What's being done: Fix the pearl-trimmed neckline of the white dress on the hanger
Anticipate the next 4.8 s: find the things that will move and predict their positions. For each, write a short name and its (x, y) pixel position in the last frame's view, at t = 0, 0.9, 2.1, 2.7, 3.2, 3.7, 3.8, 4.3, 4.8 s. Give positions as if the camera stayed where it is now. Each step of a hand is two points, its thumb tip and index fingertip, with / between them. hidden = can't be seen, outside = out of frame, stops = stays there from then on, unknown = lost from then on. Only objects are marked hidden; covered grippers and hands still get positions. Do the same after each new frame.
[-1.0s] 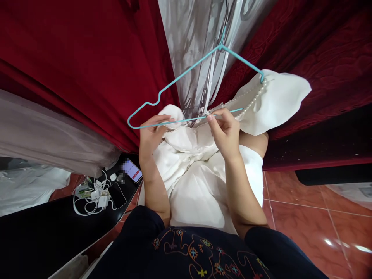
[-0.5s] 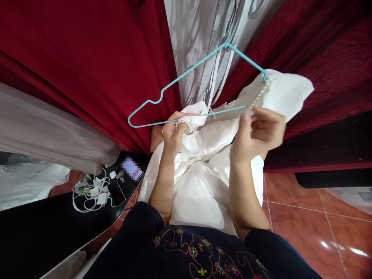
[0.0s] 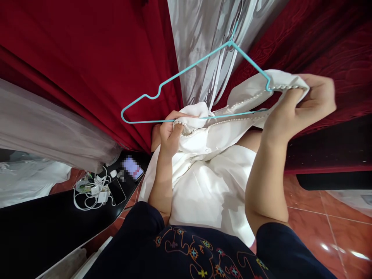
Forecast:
light blue hanger: (214, 85) (223, 85) (226, 86) (226, 84) (227, 85) (223, 84) (221, 84) (218, 85) (221, 86)
left hand: (184, 119)/(190, 123) (187, 118)/(193, 120) (156, 94)/(154, 95) (186, 121)/(192, 126) (175, 111)/(180, 122) (169, 107)/(176, 122) (169, 107)/(175, 122) (170, 109)/(176, 123) (172, 111)/(182, 117)
right hand: (294, 86)/(285, 81) (226, 124)/(224, 117) (225, 120)/(221, 117) (223, 121)/(219, 117) (250, 126)/(258, 124) (316, 93)/(340, 91) (312, 96)/(335, 95) (259, 96)/(276, 96) (213, 117)/(219, 121)

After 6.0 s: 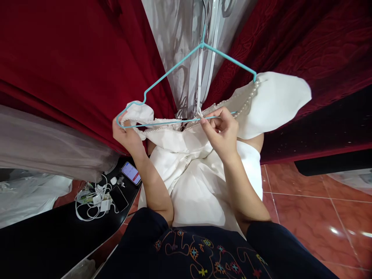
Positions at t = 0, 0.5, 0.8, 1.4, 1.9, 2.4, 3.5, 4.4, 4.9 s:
light blue hanger: (201, 86) (200, 84) (195, 83) (192, 85) (200, 82) (211, 83) (211, 83) (205, 83) (201, 84)
left hand: (128, 116)/(128, 112) (171, 120)/(176, 119) (170, 118)/(175, 117) (165, 116)/(166, 116) (170, 113)/(171, 114) (161, 124)/(159, 122) (165, 107)/(164, 108) (159, 109)/(169, 127) (154, 109)/(167, 126)
right hand: (201, 118)/(209, 121) (198, 117)/(205, 118) (232, 109)/(242, 101) (288, 80)/(278, 77) (222, 123)/(219, 116) (216, 117)/(211, 113) (214, 116)/(210, 114) (228, 120)/(232, 107) (295, 86)/(315, 88)

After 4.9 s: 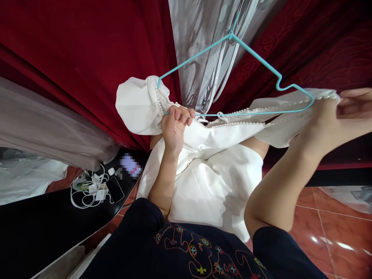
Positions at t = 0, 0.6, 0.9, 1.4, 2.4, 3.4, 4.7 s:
left hand: (167, 100)/(176, 121) (166, 100)/(175, 120) (164, 99)/(174, 119) (167, 100)/(175, 119) (208, 131)/(211, 134) (121, 101)/(124, 95) (179, 113)/(183, 115)
right hand: (312, 95)/(334, 99) (313, 99)/(327, 93) (311, 100)/(326, 95) (260, 94)/(263, 88) (217, 113)/(213, 116) (218, 113)/(215, 116) (271, 94)/(274, 84)

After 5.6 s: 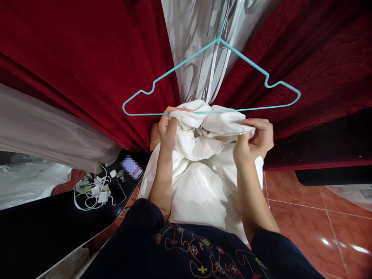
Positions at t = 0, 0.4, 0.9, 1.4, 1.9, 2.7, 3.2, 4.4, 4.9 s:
light blue hanger: (213, 81) (220, 81) (223, 83) (220, 82) (218, 82) (218, 81) (216, 82) (209, 81) (210, 81)
left hand: (176, 113)/(181, 115) (184, 122)/(187, 118) (142, 114)/(139, 114) (136, 104)/(136, 95) (155, 90)/(152, 84) (175, 107)/(188, 104) (174, 104)/(178, 112) (170, 103)/(174, 111) (172, 108)/(180, 112)
right hand: (243, 130)/(242, 123) (229, 114)/(220, 114) (229, 114)/(223, 114) (226, 115)/(222, 113) (223, 118)/(219, 114) (223, 118)/(219, 113) (257, 117)/(267, 117) (219, 100)/(225, 103) (204, 115)/(201, 113)

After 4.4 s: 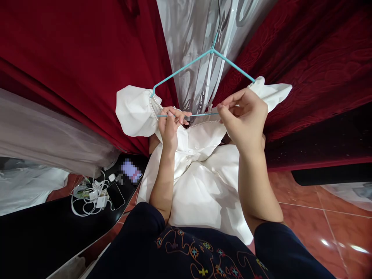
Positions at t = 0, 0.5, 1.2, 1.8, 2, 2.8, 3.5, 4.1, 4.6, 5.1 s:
light blue hanger: (206, 86) (208, 86) (213, 89) (217, 87) (214, 88) (208, 88) (201, 89) (205, 87) (210, 88) (224, 89)
left hand: (170, 106)/(174, 114) (172, 111)/(179, 115) (172, 118)/(154, 103) (129, 111)/(135, 104) (125, 112)/(128, 111) (179, 122)/(185, 124) (171, 123)/(175, 124) (174, 121)/(176, 123) (176, 120)/(179, 123) (164, 126)/(159, 120)
right hand: (217, 104)/(222, 106) (202, 118)/(200, 116) (207, 124)/(204, 123) (213, 122)/(208, 121) (212, 121)/(207, 121) (205, 125)/(200, 124) (249, 105)/(252, 91) (286, 113)/(286, 111) (223, 125)/(224, 118) (219, 122)/(218, 120)

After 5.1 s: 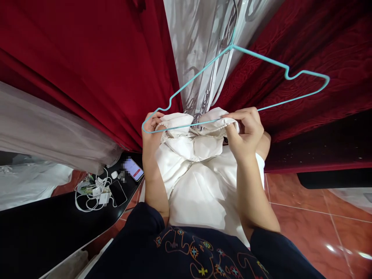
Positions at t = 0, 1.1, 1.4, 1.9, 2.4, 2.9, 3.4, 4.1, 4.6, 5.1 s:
light blue hanger: (230, 87) (230, 86) (232, 86) (233, 84) (227, 84) (226, 84) (225, 84) (220, 85) stops
left hand: (167, 124)/(162, 118) (174, 93)/(168, 96) (182, 100)/(181, 104) (189, 119)/(196, 125) (174, 115)/(190, 111) (167, 118)/(189, 116) (165, 118)/(190, 116) (163, 111)/(181, 127) (160, 113)/(180, 127) (154, 113)/(172, 128)
right hand: (223, 122)/(223, 119) (224, 122)/(223, 121) (222, 120)/(222, 121) (222, 120)/(222, 120) (221, 119)/(219, 119) (218, 120)/(217, 119) (218, 120)/(216, 119) (294, 118)/(325, 102) unknown

